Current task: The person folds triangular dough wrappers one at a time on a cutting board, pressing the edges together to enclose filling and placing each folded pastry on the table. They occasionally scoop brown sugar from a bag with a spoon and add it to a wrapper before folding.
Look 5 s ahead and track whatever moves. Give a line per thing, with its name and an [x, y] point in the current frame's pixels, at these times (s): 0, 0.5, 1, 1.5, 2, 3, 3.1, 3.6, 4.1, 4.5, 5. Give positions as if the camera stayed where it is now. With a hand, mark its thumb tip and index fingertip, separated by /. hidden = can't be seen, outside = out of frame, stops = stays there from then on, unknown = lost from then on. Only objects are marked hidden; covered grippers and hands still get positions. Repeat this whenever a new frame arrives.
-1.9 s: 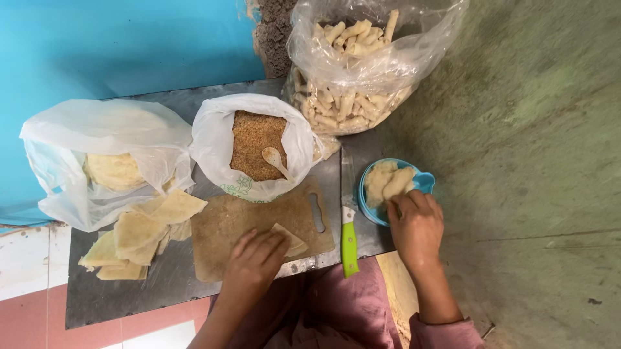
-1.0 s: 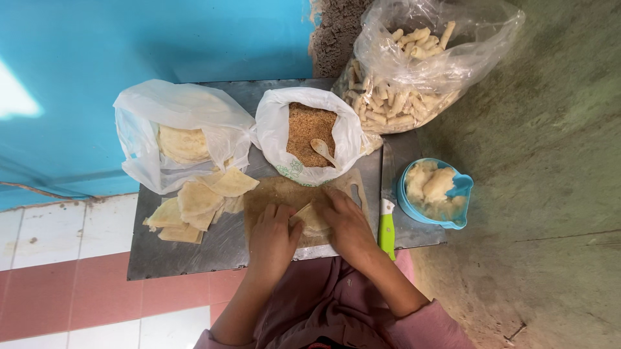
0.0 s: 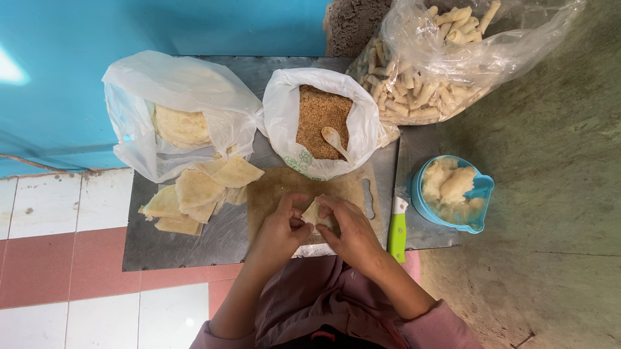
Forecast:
pale triangular dough wrapper: [312, 212] [314, 210] [321, 203] [366, 194] [321, 196] [236, 185] [245, 190] [320, 189] [318, 241] [314, 230] [313, 216]
pale triangular dough wrapper: hidden hidden [317, 219] [307, 216] [194, 186] hidden hidden hidden hidden hidden hidden
left hand: [310, 227]/[304, 199] [306, 222]/[296, 187] [295, 215]/[296, 195] [290, 208]/[286, 196] [194, 200]/[184, 182] [219, 181]/[223, 163] [247, 184]/[258, 176] [292, 191]/[290, 176] [312, 235]/[317, 223] [304, 230]/[305, 211] [302, 212]/[301, 206]
right hand: [319, 230]/[320, 198] [318, 225]/[326, 197] [340, 200]/[352, 181] [384, 189]/[396, 174] [329, 209]/[324, 197] [262, 176]/[263, 141] [273, 182]/[272, 144] [321, 202]/[333, 167] [340, 228]/[350, 190] [332, 230]/[340, 193] [343, 215]/[338, 182]

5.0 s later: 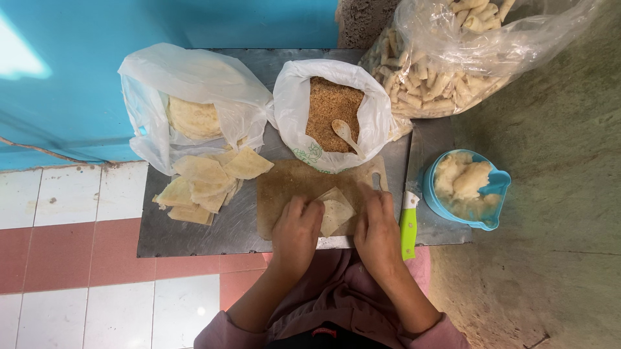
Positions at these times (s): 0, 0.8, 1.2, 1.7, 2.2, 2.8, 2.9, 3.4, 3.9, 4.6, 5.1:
small pale plastic spoon: [343, 132] [344, 132] [337, 127] [338, 125] [347, 200] [335, 218] [335, 217] [329, 133] stops
pale triangular dough wrapper: [335, 215] [333, 215] [333, 215] [333, 215] [333, 215] [333, 215] [333, 215] [332, 214] [327, 212] [325, 214] [327, 205]
left hand: [321, 211]/[320, 205] [322, 209]/[317, 199] [323, 210]/[322, 198] [316, 207]/[312, 193] [315, 209]/[311, 193] [315, 208]/[309, 190] [314, 209]/[308, 190] [320, 215]/[320, 206] [322, 218]/[324, 209] [314, 226]/[321, 213] [322, 222]/[320, 215]
right hand: [362, 215]/[357, 182] [352, 150]/[365, 135] [354, 130]/[347, 121] [363, 122]/[357, 120] [381, 201]/[375, 196] [357, 251]/[349, 233] [358, 247]/[351, 232] [353, 174]/[359, 164] [345, 213]/[345, 207] [348, 241]/[337, 218] [337, 220]/[339, 217]

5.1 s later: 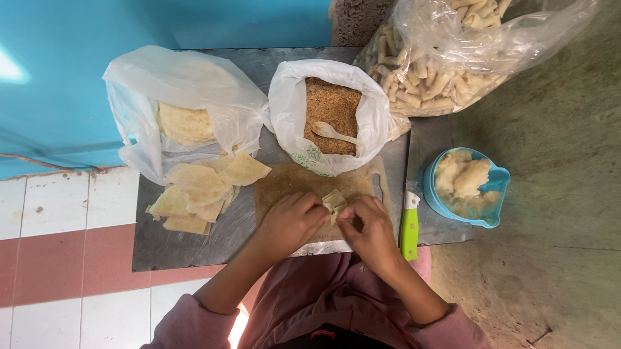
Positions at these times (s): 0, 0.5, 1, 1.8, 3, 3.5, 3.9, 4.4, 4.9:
pale triangular dough wrapper: [333, 206] [330, 207] [330, 204] [331, 207] [332, 205] [328, 194] [442, 71] hidden hidden
pale triangular dough wrapper: [244, 170] [244, 170] [244, 170] [244, 170] [244, 170] [244, 170] [244, 170] [233, 167] [266, 183]
left hand: [326, 222]/[324, 215] [324, 227]/[322, 215] [322, 208]/[319, 204] [328, 212]/[320, 209] [317, 222]/[326, 203] [316, 211]/[318, 181] [221, 193]/[212, 178] [203, 193]/[201, 184] [264, 183]/[263, 175]
right hand: [340, 220]/[343, 216] [339, 215]/[340, 208] [340, 211]/[344, 207] [336, 216]/[336, 209] [339, 217]/[336, 202] [333, 206]/[337, 183] [459, 82]/[464, 81] [254, 193]/[250, 174] [281, 175]/[278, 172]

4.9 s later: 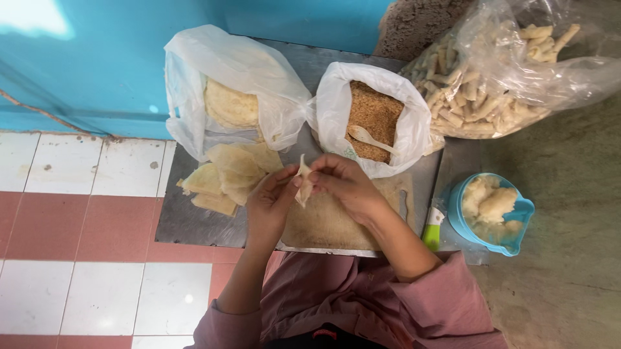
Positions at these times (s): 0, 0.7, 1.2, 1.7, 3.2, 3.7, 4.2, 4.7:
pale triangular dough wrapper: [304, 181] [315, 193] [347, 204] [339, 206] [367, 229] [354, 232] [363, 211] [355, 230]
thin translucent triangular dough wrapper: hidden [384, 202] [401, 209] stops
left hand: [295, 180]/[294, 173] [293, 190]/[310, 182] [334, 217]/[334, 198] [317, 207]/[321, 200] [347, 231]/[361, 225] [349, 231]/[355, 218] [348, 215]/[344, 199] [347, 229]/[359, 224]
right hand: [313, 175]/[310, 172] [368, 218]/[367, 204] [355, 208]/[351, 203] [364, 204]/[359, 200] [365, 248]/[368, 237] [371, 236]/[371, 221] [374, 221]/[375, 214] [371, 234]/[372, 216]

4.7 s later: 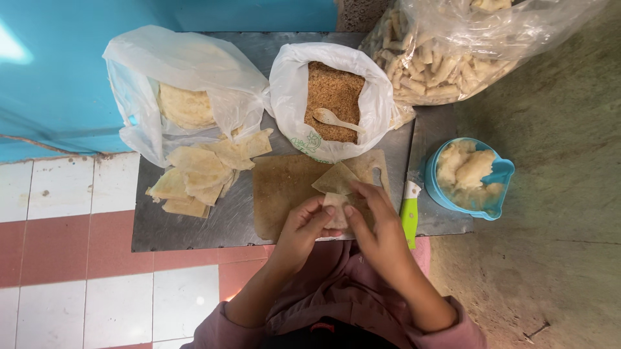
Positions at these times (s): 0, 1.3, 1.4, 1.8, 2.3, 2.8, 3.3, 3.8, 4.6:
pale triangular dough wrapper: [336, 210] [332, 203] [332, 205] [334, 206] [313, 202] [301, 205] [295, 215] [286, 191] [321, 204]
left hand: [328, 210]/[340, 204] [321, 198]/[315, 182] [321, 199]/[313, 184] [320, 202]/[313, 198] [301, 209]/[292, 179] [288, 206]/[275, 175] [289, 218]/[287, 198] [286, 203]/[276, 175] [309, 224]/[306, 200]
right hand: [350, 212]/[350, 194] [343, 203]/[354, 191] [363, 205]/[369, 196] [441, 206]/[442, 200] [438, 205]/[442, 195] [439, 208]/[452, 195] [279, 205]/[263, 174] [298, 195]/[294, 147] [354, 215]/[343, 185]

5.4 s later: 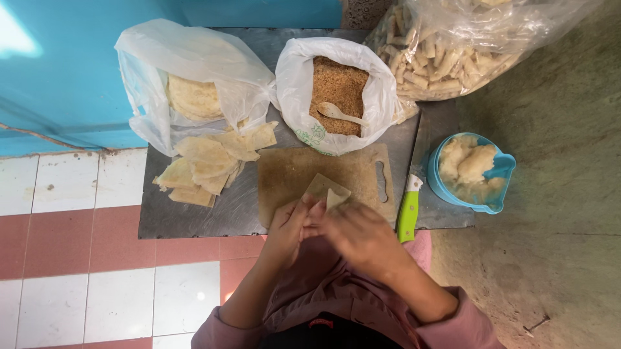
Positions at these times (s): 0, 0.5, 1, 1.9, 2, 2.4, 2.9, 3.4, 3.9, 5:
pale triangular dough wrapper: [336, 199] [327, 205] [338, 199] [331, 206] [330, 204] [330, 201] [324, 206] [329, 199] stops
left hand: [306, 199]/[322, 203] [301, 201]/[321, 198] [311, 210]/[308, 197] [316, 209]/[316, 201] [317, 202]/[316, 196] [316, 205]/[318, 193] [316, 197]/[312, 188] [314, 197]/[307, 190] [311, 199]/[302, 193] [311, 199]/[306, 198]
right hand: [333, 231]/[319, 207] [347, 214]/[384, 169] [353, 204]/[385, 161] [344, 203]/[370, 162] [344, 200]/[371, 160] [355, 196]/[340, 165] [342, 201]/[319, 174] [364, 129]/[365, 119] [348, 106]/[345, 98] [371, 104]/[364, 103]

